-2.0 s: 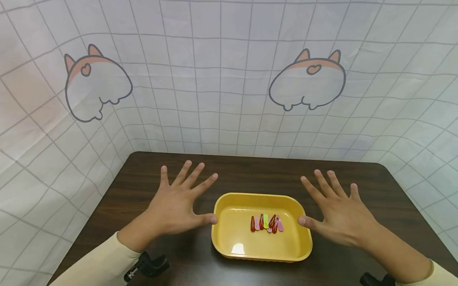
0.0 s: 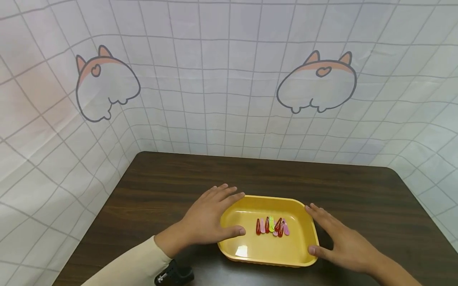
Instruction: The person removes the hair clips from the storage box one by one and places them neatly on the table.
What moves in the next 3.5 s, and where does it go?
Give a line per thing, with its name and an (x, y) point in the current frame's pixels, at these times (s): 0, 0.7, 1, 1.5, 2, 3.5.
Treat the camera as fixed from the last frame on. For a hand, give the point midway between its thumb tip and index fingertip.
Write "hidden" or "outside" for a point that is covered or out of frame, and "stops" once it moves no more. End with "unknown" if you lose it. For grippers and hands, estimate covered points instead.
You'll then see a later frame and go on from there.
left hand: (244, 208) (253, 212) (256, 215) (259, 218) (259, 222) (259, 225)

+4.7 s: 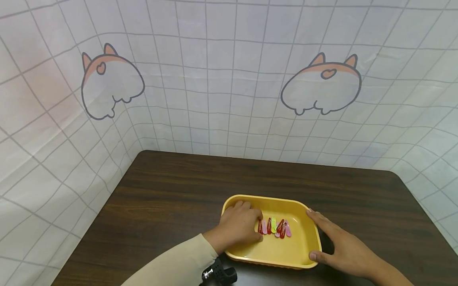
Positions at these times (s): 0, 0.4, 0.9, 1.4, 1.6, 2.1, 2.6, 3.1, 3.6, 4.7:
red hair clip: (260, 226) (260, 226) (262, 222) (258, 217) (256, 213) (249, 207) (242, 211) (232, 201) (224, 203) (215, 215)
left hand: (259, 226) (258, 225) (261, 221) (258, 215) (257, 212) (250, 206) (243, 208) (233, 200) (225, 202) (217, 212)
right hand: (304, 227) (304, 226) (303, 226) (303, 226) (304, 226) (305, 228) (312, 233) (310, 228) stops

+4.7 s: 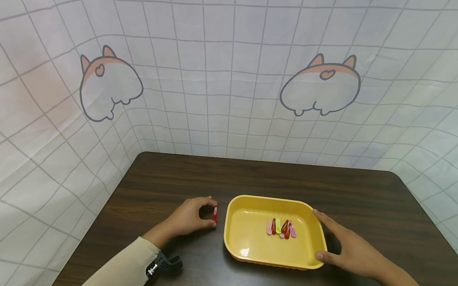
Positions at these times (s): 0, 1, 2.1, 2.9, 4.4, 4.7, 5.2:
left hand: (217, 211) (216, 214) (216, 216) (219, 207) (252, 211) (259, 213) (267, 214)

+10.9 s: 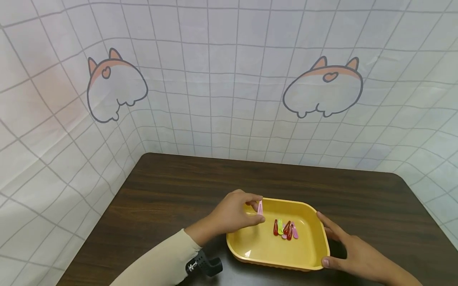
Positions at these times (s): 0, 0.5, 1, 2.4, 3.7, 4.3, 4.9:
pink hair clip: (260, 208) (249, 207) (236, 211) (219, 211) (215, 217) stops
left hand: (261, 206) (250, 206) (239, 208) (220, 209) (217, 214) stops

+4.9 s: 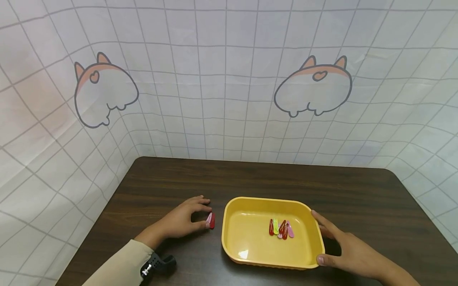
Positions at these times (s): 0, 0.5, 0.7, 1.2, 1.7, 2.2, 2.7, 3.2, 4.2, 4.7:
left hand: (211, 214) (213, 206) (219, 205) (228, 207) (237, 211) (244, 211) (253, 215) (262, 217) (272, 222) (269, 222)

